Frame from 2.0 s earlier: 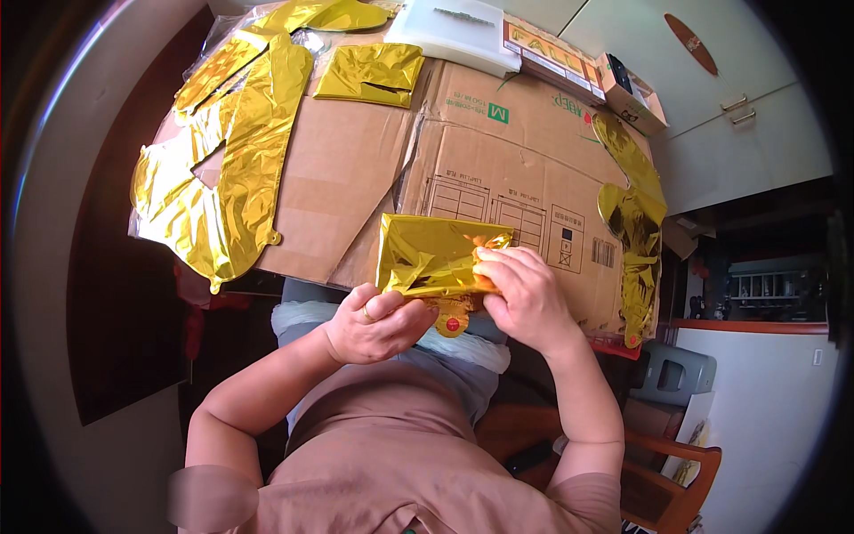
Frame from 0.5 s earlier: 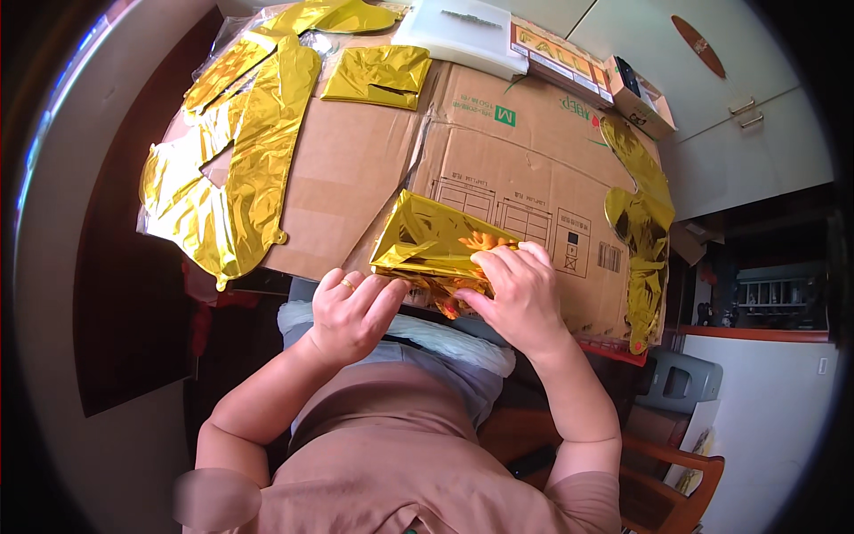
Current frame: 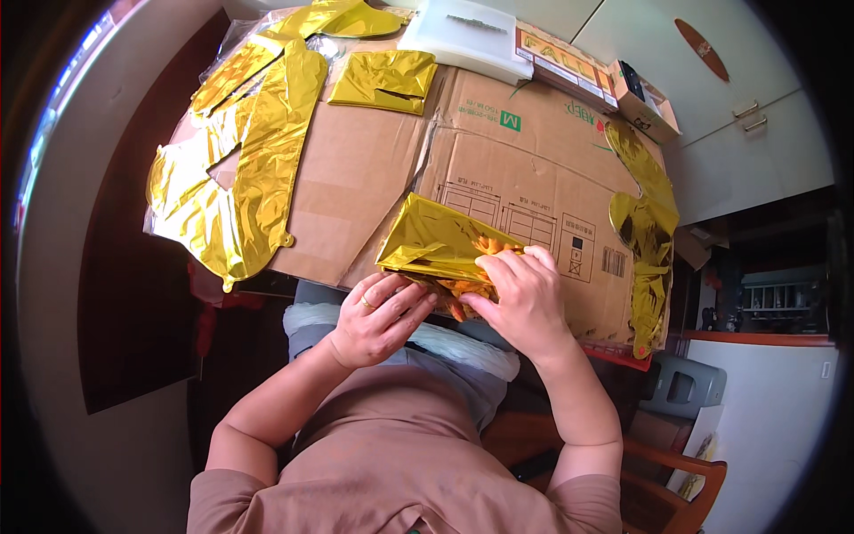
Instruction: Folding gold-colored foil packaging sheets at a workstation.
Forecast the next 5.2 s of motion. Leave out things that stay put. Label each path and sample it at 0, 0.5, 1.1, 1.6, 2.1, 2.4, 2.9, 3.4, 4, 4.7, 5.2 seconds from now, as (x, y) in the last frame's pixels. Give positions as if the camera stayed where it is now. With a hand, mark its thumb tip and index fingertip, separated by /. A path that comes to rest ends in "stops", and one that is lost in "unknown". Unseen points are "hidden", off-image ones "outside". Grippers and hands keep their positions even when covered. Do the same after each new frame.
left hand: (410, 308)/(433, 299) (428, 325)/(448, 294) (421, 315)/(435, 294) (405, 305)/(424, 281) (411, 315)/(433, 287) (424, 301)/(433, 274) (419, 303)/(434, 281) (411, 304)/(432, 285) (416, 294)/(437, 270) (424, 294)/(434, 273) (424, 306)/(445, 276)
right hand: (470, 298)/(485, 268) (474, 297)/(487, 270) (469, 301)/(485, 266) (474, 305)/(482, 265) (480, 285)/(482, 255) (478, 281)/(477, 256) (473, 283)/(472, 260) (473, 283)/(471, 261) (471, 288)/(469, 253) (469, 287)/(472, 262) (447, 317)/(460, 285)

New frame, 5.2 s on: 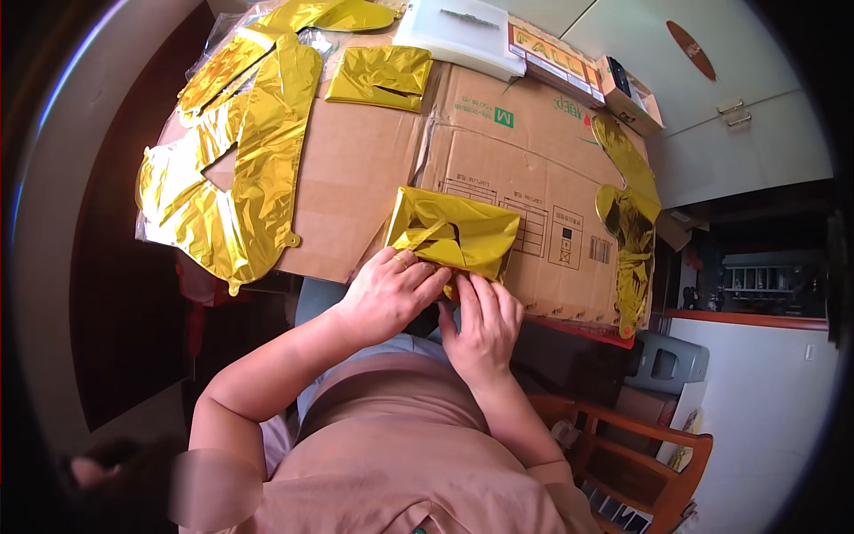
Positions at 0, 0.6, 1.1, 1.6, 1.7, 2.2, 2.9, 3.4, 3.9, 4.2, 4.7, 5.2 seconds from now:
folded gold foil balloon with curved cutout: (454, 238) (446, 234) (453, 228) (452, 223) (454, 223) (461, 226) (456, 222) (457, 219) (458, 224) (462, 222) stops
white plastic bag: (233, 305) (233, 305) (233, 305) (233, 305) (233, 305) (233, 305) (302, 307) (353, 365) (381, 359) (387, 363) (398, 358) (405, 354)
left hand: (428, 296)/(447, 268) (398, 288)/(407, 270) (412, 274)/(419, 260) (417, 257)/(417, 243) (417, 258)/(417, 243) (348, 291)/(344, 282) (344, 298)/(340, 290) (389, 363)/(371, 335) (433, 335)/(432, 325) (428, 332)/(435, 324) (538, 348)/(543, 336) (486, 411)/(511, 386)
right hand: (448, 306)/(461, 276) (452, 292)/(453, 276) (450, 285)/(455, 269) (440, 269)/(448, 258) (441, 268)/(447, 259) (448, 261)/(454, 250) (444, 260)/(450, 250) (443, 261)/(447, 252) (442, 266)/(448, 259) (445, 264)/(450, 256) stops

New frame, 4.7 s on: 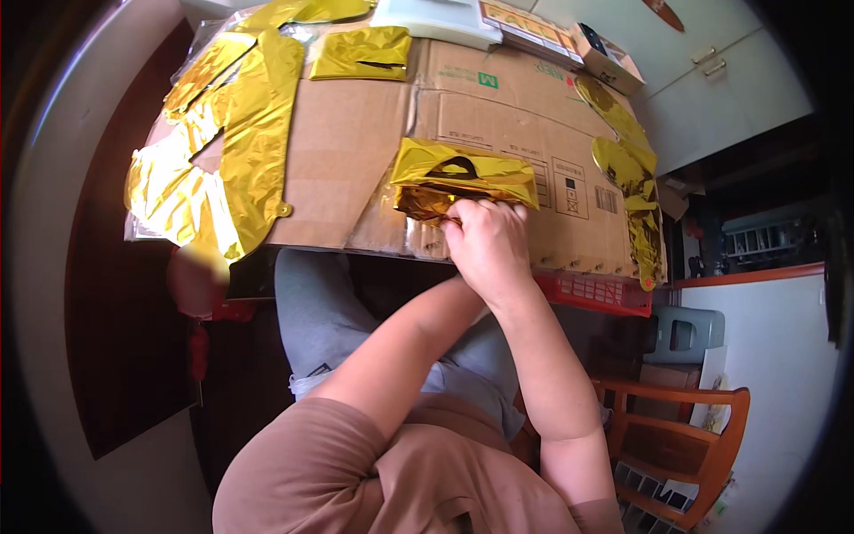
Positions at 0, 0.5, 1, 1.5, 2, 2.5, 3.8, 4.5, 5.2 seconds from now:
folded gold foil balloon with curved cutout: (464, 178) (466, 178) (461, 183) (462, 185) (460, 186) (459, 188) (462, 188) (456, 192) (453, 192)
white plastic bag: (409, 335) (417, 337) (470, 277) stops
left hand: (558, 318)/(560, 307) (512, 394)/(534, 364) (429, 280)/(448, 260) (413, 256)/(432, 228) (415, 246)/(437, 216) (420, 234)/(443, 206) (438, 276)/(442, 231) (447, 286)/(444, 234) unknown
right hand: (448, 222)/(453, 216) (449, 222)/(457, 214) (443, 232)/(447, 228) (457, 239)/(469, 220) (460, 243)/(457, 225) (460, 232)/(459, 220) (450, 231)/(465, 216) (478, 234)/(479, 187) (474, 244)/(460, 213)

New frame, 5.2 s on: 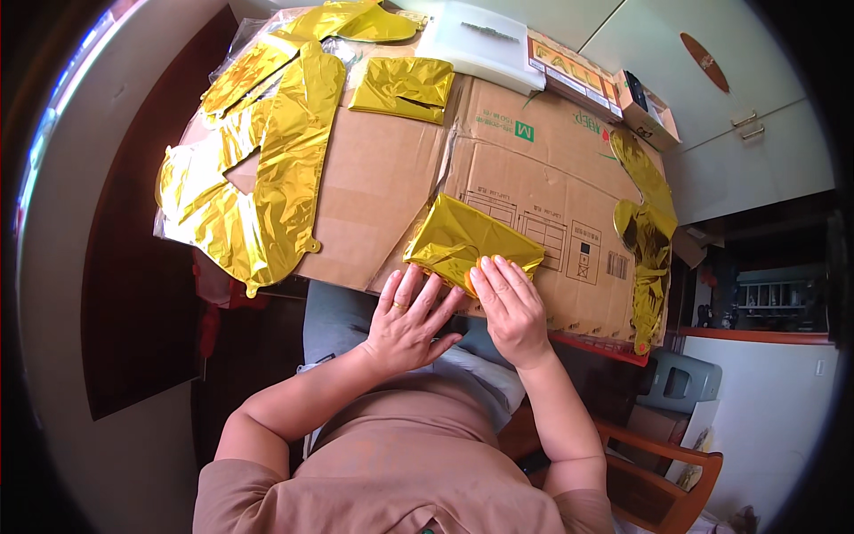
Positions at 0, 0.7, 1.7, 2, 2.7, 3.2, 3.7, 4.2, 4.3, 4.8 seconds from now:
right hand: (484, 297)/(475, 267) (492, 302)/(480, 281) (471, 296)/(460, 259) (472, 296)/(461, 265) (473, 297)/(460, 271) (472, 298)/(459, 272) (521, 287)/(522, 267) (534, 274)/(539, 257) (537, 272)/(541, 253) (513, 271)/(530, 232)

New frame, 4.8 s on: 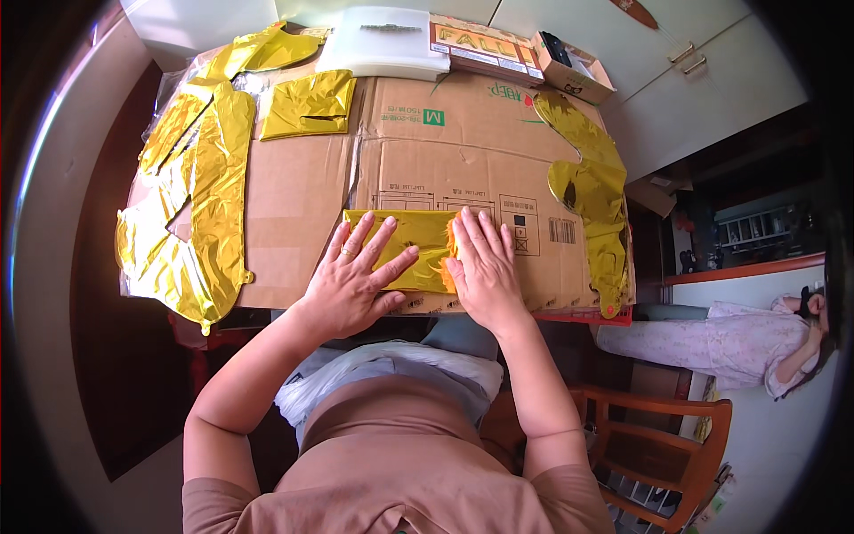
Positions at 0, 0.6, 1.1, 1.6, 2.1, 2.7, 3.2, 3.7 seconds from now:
right hand: (449, 261)/(459, 218) (460, 256)/(475, 202) (451, 220)/(454, 213) (453, 212)/(452, 200) (450, 239)/(465, 197) (452, 243)/(466, 195) (438, 260)/(461, 205) (418, 263)/(436, 205)

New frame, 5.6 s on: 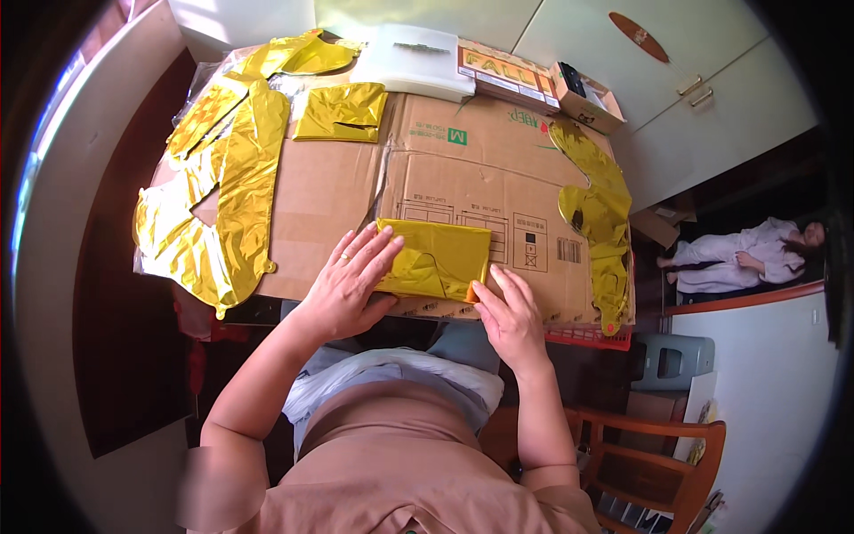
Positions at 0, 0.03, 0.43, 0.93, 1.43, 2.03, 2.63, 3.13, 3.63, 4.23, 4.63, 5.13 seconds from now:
left hand: (391, 300)/(399, 246) (389, 299)/(398, 250) (379, 301)/(391, 283) (379, 299)/(389, 283) (379, 301)/(389, 286) (379, 301)/(391, 284) (382, 297)/(391, 282) (385, 300)/(396, 283) (400, 308)/(408, 293) (395, 311)/(405, 296) (398, 316)/(404, 280) (435, 284)/(418, 228)
right hand: (476, 309)/(476, 282) (477, 309)/(476, 283) (478, 308)/(478, 287) (496, 277)/(501, 256) (478, 251)/(479, 241) (486, 275)/(486, 265) (486, 264)/(478, 259) (486, 262)/(491, 251) (487, 266)/(500, 243) (453, 288)/(472, 247) stops

